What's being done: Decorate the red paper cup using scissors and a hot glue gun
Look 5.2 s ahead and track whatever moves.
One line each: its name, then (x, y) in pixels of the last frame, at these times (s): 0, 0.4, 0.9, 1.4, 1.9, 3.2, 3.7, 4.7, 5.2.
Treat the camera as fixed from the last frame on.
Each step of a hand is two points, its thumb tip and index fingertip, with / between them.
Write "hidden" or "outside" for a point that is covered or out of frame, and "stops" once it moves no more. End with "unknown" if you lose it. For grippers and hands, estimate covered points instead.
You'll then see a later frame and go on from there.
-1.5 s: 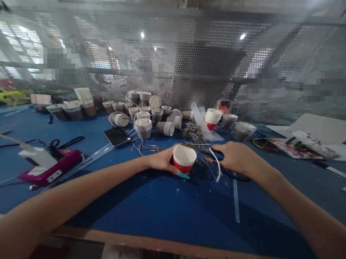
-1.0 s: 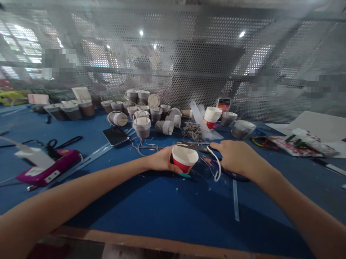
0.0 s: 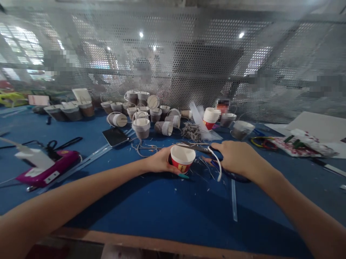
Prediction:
red paper cup: (182, 159) (182, 158) (182, 158) (182, 158) (183, 160) (171, 146) (170, 141) (174, 145) (175, 146)
blue-handled scissors: (210, 152) (211, 153) (211, 152) (211, 153) (207, 154) (211, 146) (208, 149) (199, 152) (200, 151)
white paper rim strip: (219, 161) (217, 163) (219, 162) (220, 164) (216, 163) (217, 155) (214, 160) (198, 161) (201, 161)
left hand: (182, 175)/(188, 149) (181, 174)/(187, 152) (181, 176)/(185, 146) (180, 175)/(187, 150) (180, 175)/(188, 151) (178, 149)/(177, 142) (175, 142)/(173, 137) (177, 156)/(170, 139) (178, 157)/(171, 140)
right hand: (207, 157)/(212, 151) (206, 157)/(212, 155) (207, 158)/(211, 152) (208, 159)/(212, 156) (206, 157)/(209, 152) (203, 145)/(210, 154) (200, 149)/(205, 155) (199, 156)/(203, 151) (199, 155)/(204, 150)

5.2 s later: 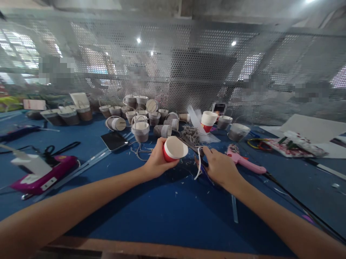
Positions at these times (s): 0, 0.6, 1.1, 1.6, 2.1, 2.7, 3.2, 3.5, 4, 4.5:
red paper cup: (175, 150) (175, 149) (175, 149) (176, 151) (177, 152) (177, 152) (178, 154) (178, 155) (177, 153) (178, 157)
white paper rim strip: (200, 163) (198, 164) (201, 163) (199, 164) (198, 163) (204, 165) (188, 163) (177, 194) stops
left hand: (177, 160)/(170, 143) (178, 161)/(170, 143) (179, 161)/(170, 143) (180, 164)/(174, 143) (180, 165)/(174, 145) (180, 166)/(175, 145) (182, 169)/(177, 147) (182, 170)/(177, 146) (182, 169)/(178, 144) (182, 173)/(181, 149)

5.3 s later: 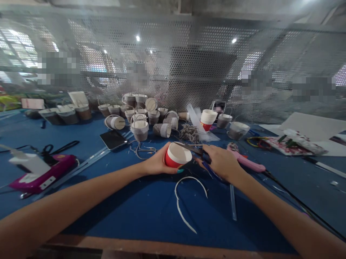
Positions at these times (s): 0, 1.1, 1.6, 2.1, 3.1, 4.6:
left hand: (181, 173)/(180, 148) (177, 166)/(177, 143) (172, 170)/(179, 147) (172, 168)/(179, 144) (172, 168)/(179, 146) (175, 168)/(180, 149)

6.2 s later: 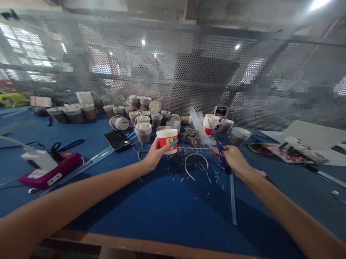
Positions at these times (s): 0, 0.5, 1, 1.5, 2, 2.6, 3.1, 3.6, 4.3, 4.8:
red paper cup: (168, 141) (180, 156) (181, 154) (178, 148) (167, 147) (174, 164) (173, 157) (175, 157) (179, 164) (178, 163)
blue-handled scissors: (218, 145) (207, 153) (207, 153) (207, 153) (207, 153) (207, 153) (207, 153) (207, 153) hidden hidden
white paper rim strip: (188, 158) (188, 158) (198, 138) (198, 134) (196, 139) (193, 141) stops
pink hot glue gun: (258, 173) (258, 173) (258, 173) (258, 173) (258, 173) (258, 173) (235, 159) (256, 137) (217, 162) (215, 161)
left hand: (172, 144)/(168, 136) (182, 168)/(183, 148) (183, 165)/(182, 146) (174, 148)/(176, 140) (158, 131)/(167, 132) (178, 173)/(178, 147) (179, 161)/(176, 149) (178, 158)/(180, 152) (186, 166)/(184, 154) (185, 166)/(182, 155)
right hand: (212, 146)/(214, 157) (211, 149)/(215, 154) (216, 151)/(215, 152) (201, 157)/(198, 155) (209, 154)/(205, 152) (204, 155)/(200, 155) (236, 166)/(238, 161) (244, 138)/(238, 146) (205, 168)/(218, 190) (204, 167)/(218, 190)

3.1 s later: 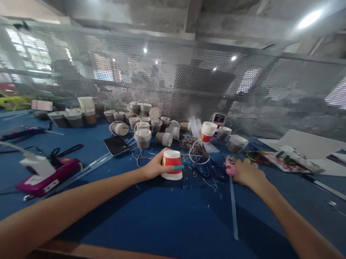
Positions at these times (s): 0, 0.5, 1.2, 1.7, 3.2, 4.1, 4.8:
red paper cup: (172, 165) (174, 165) (177, 172) (177, 171) (177, 171) (177, 170) (176, 168)
pink hot glue gun: (234, 168) (252, 147) (215, 172) stops
left hand: (178, 169)/(175, 157) (177, 166)/(179, 159) (185, 174)/(183, 162) (184, 174)/(181, 162) (183, 173)/(180, 163) (183, 172)/(180, 162) (183, 173)/(179, 159)
right hand: (234, 174)/(237, 169) (241, 147)/(235, 154) (203, 177)/(216, 200) (203, 176)/(216, 199) (202, 176)/(213, 194) (202, 177)/(218, 196) (203, 177)/(217, 196)

